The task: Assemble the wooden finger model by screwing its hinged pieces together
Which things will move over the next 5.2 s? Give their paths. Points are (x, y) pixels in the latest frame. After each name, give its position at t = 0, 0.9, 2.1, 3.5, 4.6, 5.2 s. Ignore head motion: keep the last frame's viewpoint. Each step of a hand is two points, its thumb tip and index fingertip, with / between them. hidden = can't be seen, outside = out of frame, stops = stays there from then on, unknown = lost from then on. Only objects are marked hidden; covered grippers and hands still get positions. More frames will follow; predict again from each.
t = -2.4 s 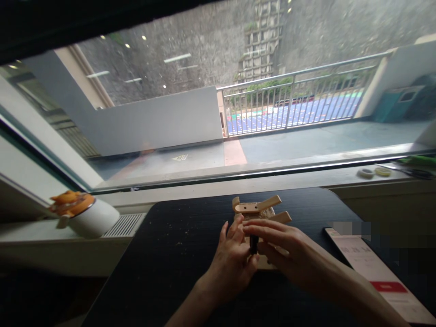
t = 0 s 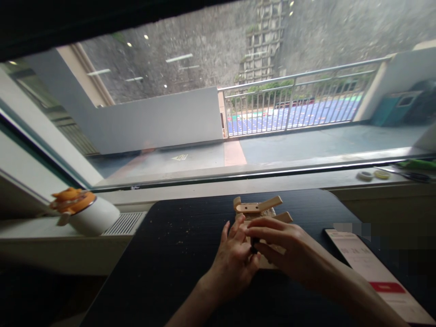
black stubby screwdriver: (254, 243) (254, 242) (255, 242) (249, 227) (244, 229) (248, 229)
wooden finger model: (264, 233) (263, 232) (263, 233) (256, 220) stops
left hand: (254, 256)/(263, 239) (254, 256)/(263, 236) (255, 257)/(261, 240) (256, 245)/(259, 227) (254, 239)/(255, 231) (260, 246)/(257, 229)
right hand: (260, 243)/(242, 233) (261, 244)/(242, 228) (255, 243)/(243, 237) (252, 227)/(238, 216) (249, 225)/(237, 216) (252, 227)/(242, 219)

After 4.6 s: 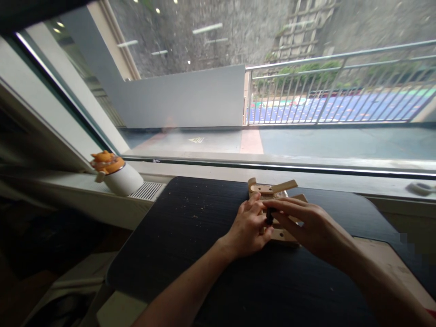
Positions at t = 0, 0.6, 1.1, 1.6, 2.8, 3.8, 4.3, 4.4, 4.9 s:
black stubby screwdriver: (269, 217) (273, 219) (277, 214) (274, 210) (280, 212) stops
left hand: (273, 229)/(275, 222) (280, 237)/(278, 220) (280, 226)/(283, 218) (276, 224)/(281, 221) (276, 226)/(278, 223) (269, 234)/(273, 229) (272, 233)/(277, 225) stops
right hand: (275, 214)/(261, 203) (279, 217)/(268, 207) (280, 217)/(270, 200) unknown

